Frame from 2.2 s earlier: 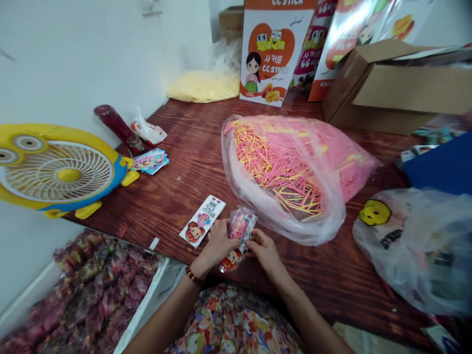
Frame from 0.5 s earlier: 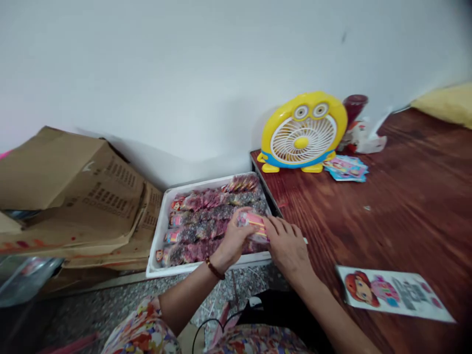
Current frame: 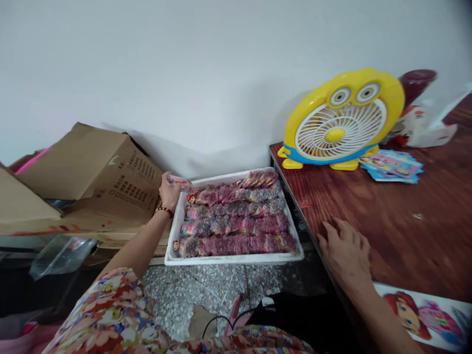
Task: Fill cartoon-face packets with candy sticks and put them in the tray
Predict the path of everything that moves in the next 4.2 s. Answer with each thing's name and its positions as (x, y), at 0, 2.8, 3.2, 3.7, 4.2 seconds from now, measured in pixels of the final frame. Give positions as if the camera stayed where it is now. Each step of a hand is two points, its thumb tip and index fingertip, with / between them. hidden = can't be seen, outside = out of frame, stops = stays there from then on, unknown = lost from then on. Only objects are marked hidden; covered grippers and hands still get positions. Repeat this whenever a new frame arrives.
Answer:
cartoon-face packet: (426, 319) (426, 319) (426, 319) (452, 320) (461, 320)
right hand: (323, 232)/(325, 222) (410, 279)/(406, 261) outside outside outside

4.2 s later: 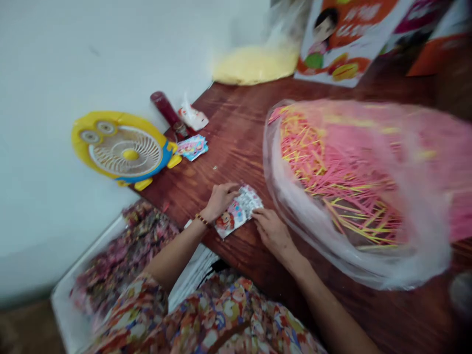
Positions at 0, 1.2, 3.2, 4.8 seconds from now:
cartoon-face packet: (235, 209) (290, 232) (348, 271) (337, 268)
left hand: (240, 193)/(242, 191) (299, 214)/(293, 224) (355, 263)/(348, 262) (347, 262)/(342, 262)
right hand: (257, 221)/(248, 218) (321, 206)/(319, 221) unknown

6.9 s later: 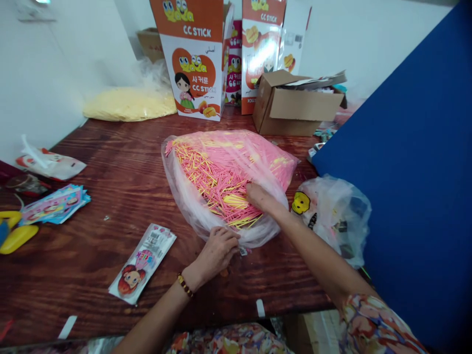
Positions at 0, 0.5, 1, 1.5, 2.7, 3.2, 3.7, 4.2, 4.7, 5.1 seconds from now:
cartoon-face packet: (232, 258) (229, 259) (216, 257) (211, 257) (208, 252) (210, 253) (210, 253) (205, 254) (209, 253) (211, 253)
bunch of pink candy sticks: hidden hidden hidden hidden (240, 216) (243, 210) (239, 195) (239, 206) (239, 218) (240, 212)
left hand: (239, 248)/(239, 251) (239, 249)/(240, 251) (220, 241)/(224, 246) (212, 241)/(215, 246) (209, 239)/(210, 239) (209, 236)/(212, 240) (209, 238)/(210, 241) (204, 238)/(206, 241) (210, 240)/(211, 241) (213, 237)/(214, 241)
right hand: (249, 193)/(245, 193) (241, 196)/(237, 186) (238, 195)/(238, 193) (238, 190)/(238, 194) (232, 220)/(235, 222) (237, 216)/(236, 215) (233, 196)/(232, 198) unknown

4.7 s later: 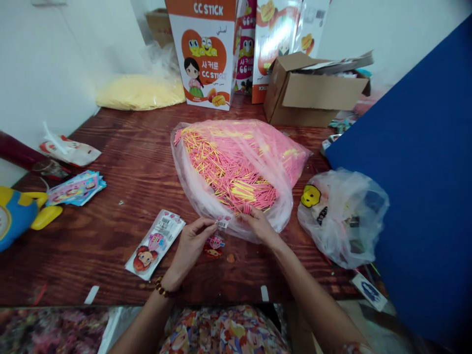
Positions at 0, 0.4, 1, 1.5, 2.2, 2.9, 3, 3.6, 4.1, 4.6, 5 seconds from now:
cartoon-face packet: (217, 240) (221, 239) (210, 241) (194, 237) (161, 236) (195, 236) (196, 234) (190, 249) stops
cartoon-face packet: (156, 244) (156, 244) (156, 244) (156, 244) (156, 244) (156, 244) (156, 244) (156, 244) (156, 243) (149, 241) (146, 241)
bunch of pink candy sticks: (246, 208) (249, 202) (240, 202) (231, 205) (212, 215) (210, 226) (210, 225) (204, 234) stops
left hand: (218, 227)/(219, 228) (221, 225)/(222, 228) (223, 220)/(225, 226) (220, 216)/(224, 219) (209, 212)/(215, 208) (195, 216)/(198, 209) (196, 220)/(198, 212) (161, 225)/(155, 222) (162, 222)/(156, 223) (156, 219)/(150, 223) (154, 219)/(153, 218)
right hand: (239, 213)/(240, 213) (244, 203)/(244, 203) (236, 199)/(233, 199) (226, 206)/(222, 196) (222, 213)/(223, 217) (223, 211)/(223, 213) (224, 212)/(224, 214) (254, 195)/(251, 197) (240, 194)/(241, 190) (243, 189)/(243, 192) (244, 186)/(245, 191)

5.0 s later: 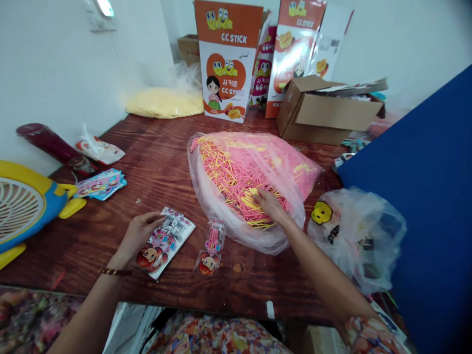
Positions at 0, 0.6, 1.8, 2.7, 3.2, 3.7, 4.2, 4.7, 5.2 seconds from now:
cartoon-face packet: (161, 240) (152, 245) (198, 238) (207, 228) (219, 226) (209, 226) (200, 228) (162, 249) (198, 253)
bunch of yellow candy sticks: (251, 199) (246, 200) (257, 190) (248, 198) (251, 189) (237, 201) (222, 218) (212, 226) (211, 246)
left hand: (168, 220)/(166, 218) (166, 217)/(167, 221) (203, 213)/(199, 217) (215, 213)/(212, 223) (224, 215)/(220, 228) (227, 210)/(223, 221) (227, 206)/(229, 211) (211, 209)/(220, 204) (201, 233)/(205, 237)
right hand: (254, 196)/(255, 201) (251, 198)/(252, 202) (252, 187)/(250, 189) (251, 198)/(249, 201) (249, 183)/(247, 183) (232, 200)/(228, 200) (227, 213)/(218, 195) (223, 211)/(221, 215) (220, 237)/(219, 243)

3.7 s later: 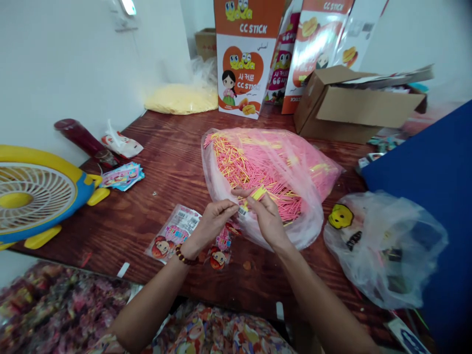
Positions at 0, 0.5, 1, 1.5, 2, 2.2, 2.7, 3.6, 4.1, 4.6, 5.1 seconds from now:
cartoon-face packet: (233, 222) (223, 223) (192, 242) (215, 248) (221, 249) stops
cartoon-face packet: (174, 235) (174, 235) (174, 235) (174, 235) (174, 235) (174, 235) (182, 235) (188, 227) (214, 230) (225, 231) (226, 225)
bunch of yellow candy sticks: (254, 199) (237, 215) (228, 221) (223, 241) (221, 241) (221, 241) (221, 241) (221, 241) hidden hidden hidden
bunch of yellow candy sticks: hidden hidden hidden (263, 198) (263, 198) (261, 197) (261, 198) (262, 197) (271, 192) (259, 187) (245, 198)
left hand: (241, 207)/(237, 218) (241, 203)/(243, 208) (226, 205)/(236, 200) (214, 228)/(217, 232) (182, 214)/(174, 208) (182, 214)/(176, 210) (180, 212)/(179, 215) (191, 208)/(185, 208) (224, 208)/(223, 215) (236, 209)/(234, 220) (239, 205)/(242, 209)
right hand: (247, 197)/(243, 197) (241, 210)/(233, 192) (239, 207)/(236, 212) (232, 233)/(231, 239) (266, 201)/(265, 202) (264, 203)/(265, 199) (263, 199)/(262, 202) (265, 201)/(264, 203) (268, 186)/(266, 186) (257, 183)/(255, 178) (242, 198)/(236, 187)

